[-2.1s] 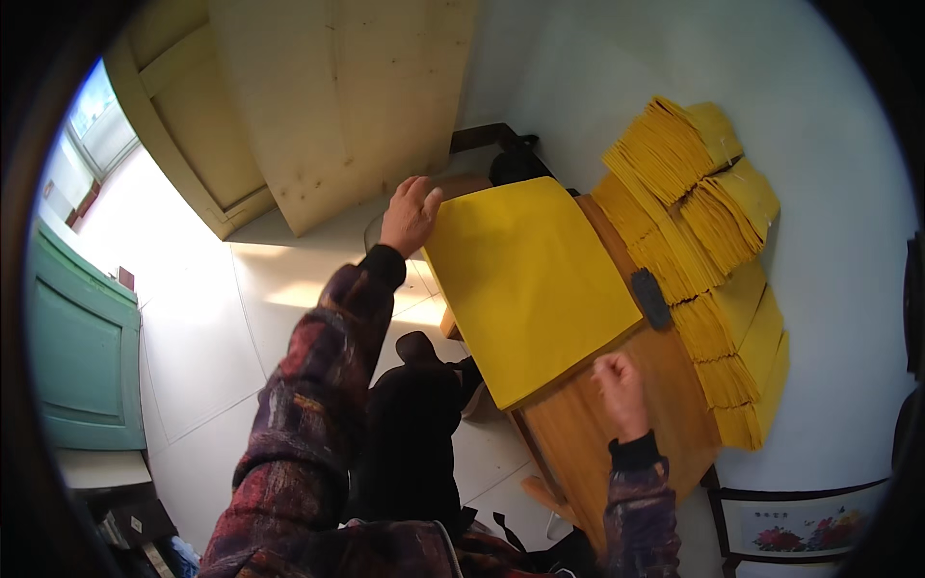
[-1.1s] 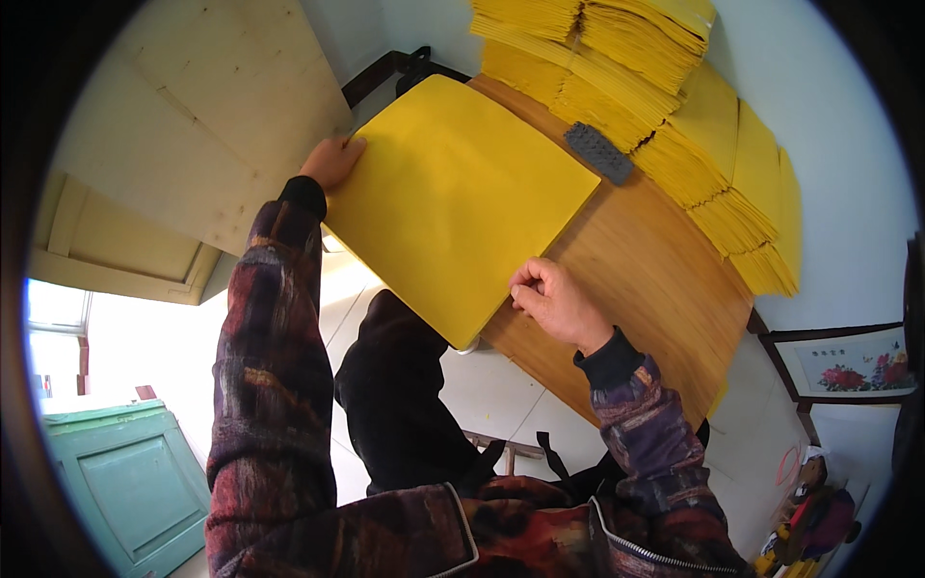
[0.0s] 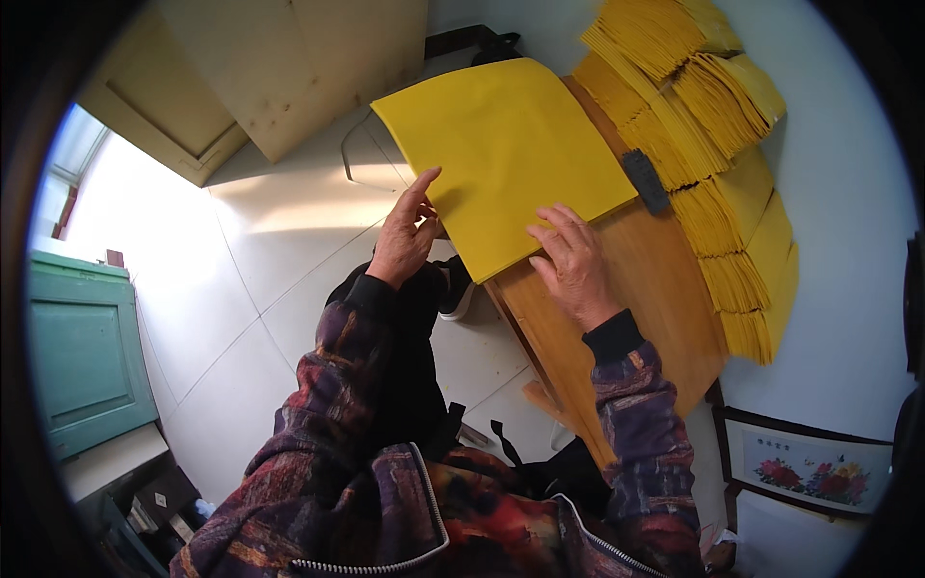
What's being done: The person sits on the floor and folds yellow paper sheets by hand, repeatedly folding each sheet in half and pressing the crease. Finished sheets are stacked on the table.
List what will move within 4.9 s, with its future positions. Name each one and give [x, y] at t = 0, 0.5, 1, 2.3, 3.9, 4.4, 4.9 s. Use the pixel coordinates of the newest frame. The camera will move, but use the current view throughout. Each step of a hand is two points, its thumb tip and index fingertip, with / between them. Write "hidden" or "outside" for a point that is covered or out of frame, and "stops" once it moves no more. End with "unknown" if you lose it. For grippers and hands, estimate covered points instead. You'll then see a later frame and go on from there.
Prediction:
left hand: [431, 225]/[439, 174] [438, 217]/[447, 189] [431, 219]/[443, 183] [428, 203]/[428, 169] [462, 213]/[470, 215] stops
right hand: [538, 259]/[534, 230] [538, 244]/[538, 236] [544, 240]/[538, 226] [510, 257]/[504, 245] [520, 266]/[520, 250] [525, 252]/[526, 248] [525, 251]/[529, 248]

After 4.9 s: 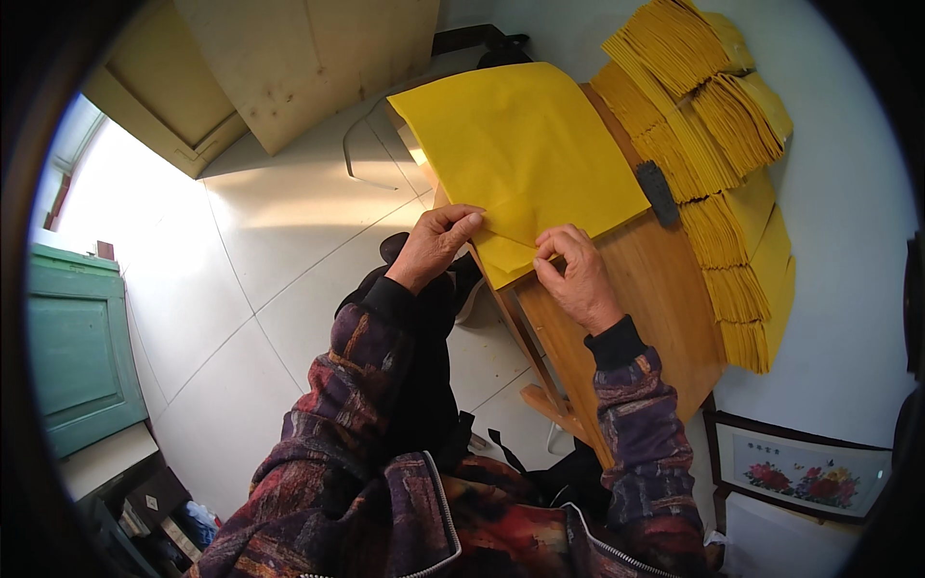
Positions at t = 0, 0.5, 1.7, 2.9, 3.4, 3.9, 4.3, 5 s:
right hand: [543, 259]/[548, 256] [638, 231]/[645, 219] [535, 265]/[532, 257] [534, 263]/[534, 256] [536, 262]/[537, 243] [535, 262]/[534, 244] [535, 261]/[535, 256] [535, 262]/[537, 236]

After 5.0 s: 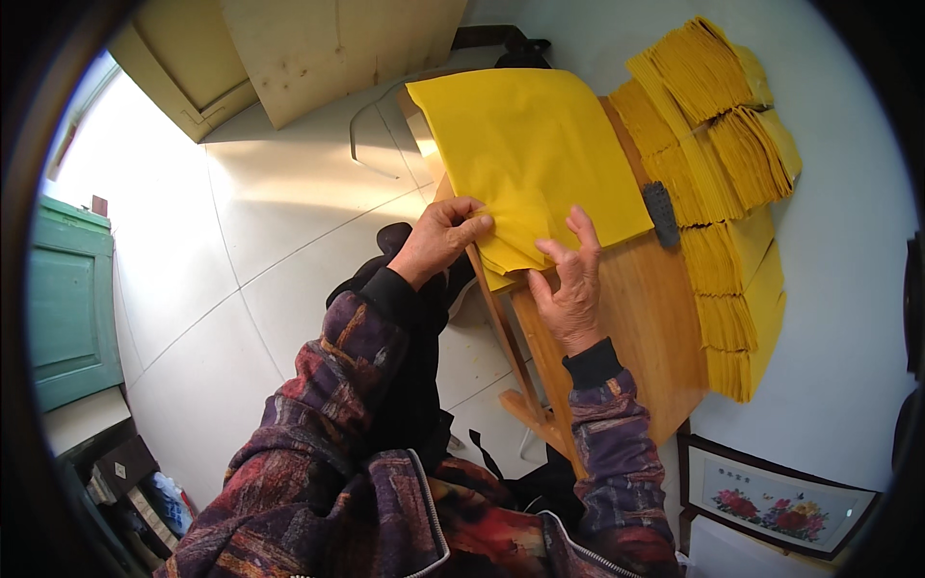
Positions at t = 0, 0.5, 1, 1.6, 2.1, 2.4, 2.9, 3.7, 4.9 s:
right hand: [534, 268]/[541, 243] [533, 268]/[537, 264] [536, 267]/[542, 240] [536, 267]/[537, 263] [534, 267]/[541, 243] [535, 269]/[537, 250] [538, 268]/[534, 263] [526, 264]/[533, 260] [524, 278]/[520, 260]

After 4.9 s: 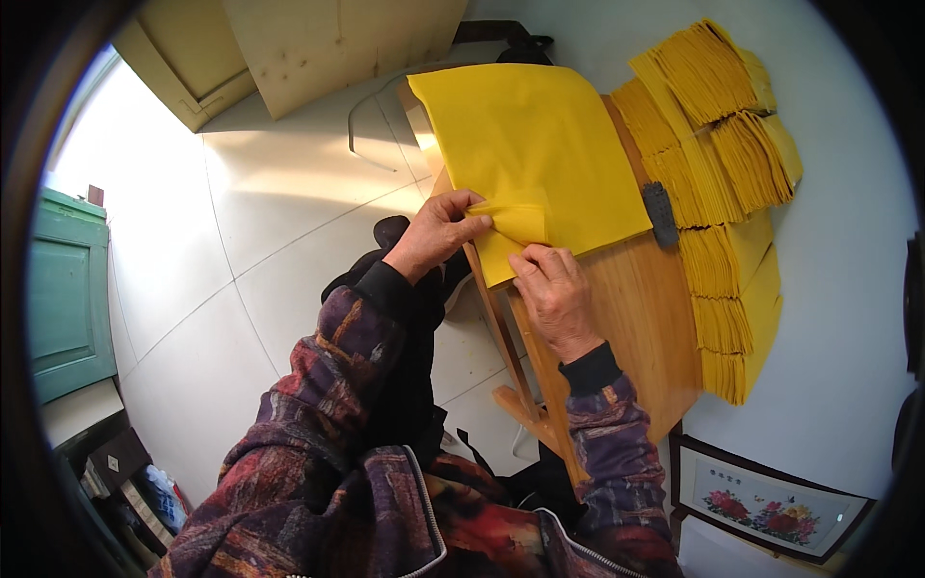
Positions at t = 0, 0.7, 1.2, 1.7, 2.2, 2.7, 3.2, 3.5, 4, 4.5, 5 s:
right hand: [521, 275]/[518, 257] [527, 269]/[531, 264] [646, 232]/[650, 232] [656, 237]/[663, 238] [540, 283]/[543, 268] [532, 269]/[532, 262] [532, 268]/[538, 262] [535, 267]/[541, 243] [534, 269]/[530, 262] [535, 267]/[536, 243] [534, 267]/[531, 262]

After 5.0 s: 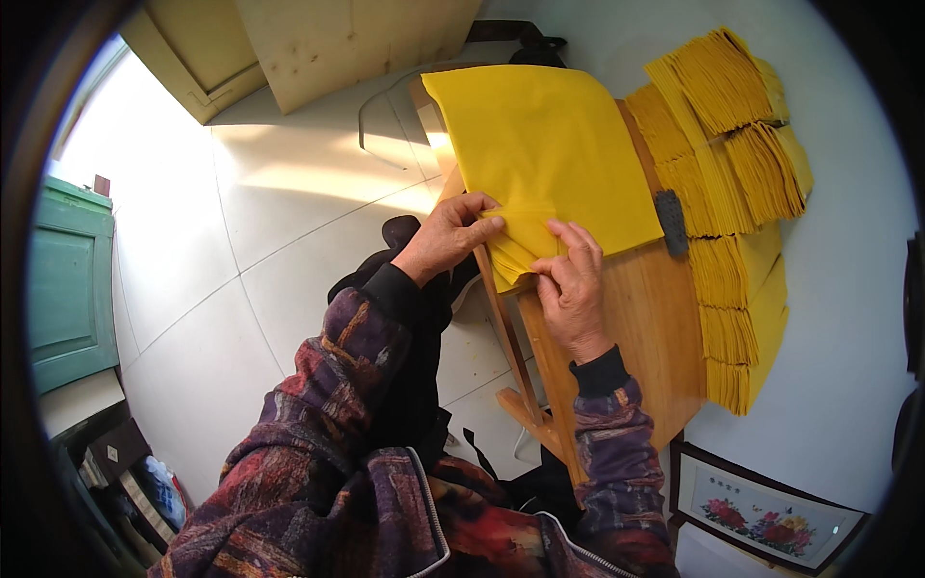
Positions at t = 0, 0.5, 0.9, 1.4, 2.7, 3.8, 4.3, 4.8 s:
left hand: [500, 221]/[503, 223] [503, 226]/[506, 221] [502, 223]/[504, 221] [497, 233]/[505, 222] [503, 224]/[504, 222] [483, 238]/[504, 221] [504, 225]/[504, 224] [495, 226]/[502, 222]
right hand: [545, 273]/[542, 268] [545, 274]/[548, 255] [544, 273]/[542, 268] [547, 272]/[547, 264] [547, 274]/[543, 250] [549, 271]/[549, 269] [545, 270]/[545, 242] [546, 271]/[546, 270]

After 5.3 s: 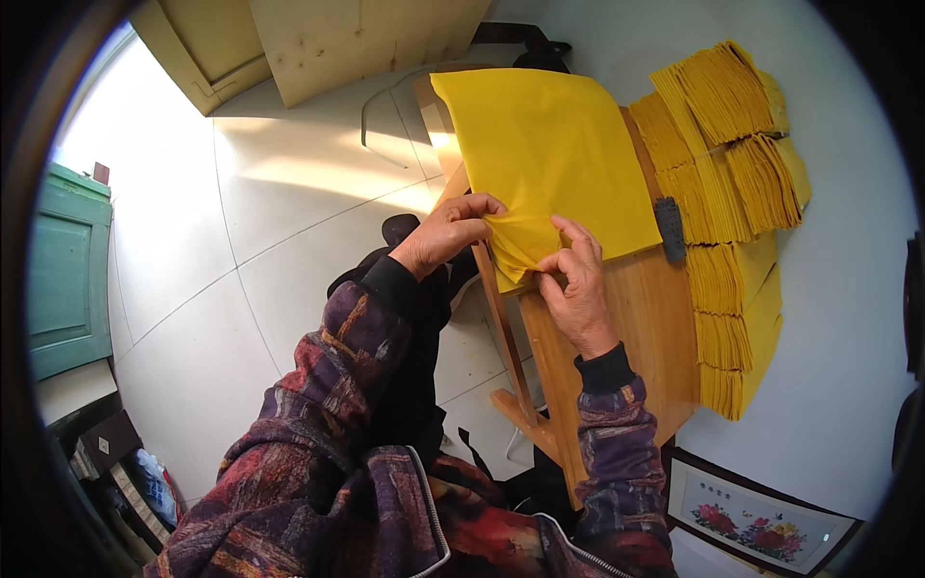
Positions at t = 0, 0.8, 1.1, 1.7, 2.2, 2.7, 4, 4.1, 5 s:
left hand: [489, 233]/[506, 221] [504, 225]/[507, 223] [500, 231]/[505, 222] [505, 226]/[508, 224] [507, 222]/[507, 225] [502, 224]/[508, 224] [501, 222]/[506, 224] [501, 222]/[506, 224] [488, 244]/[508, 222]

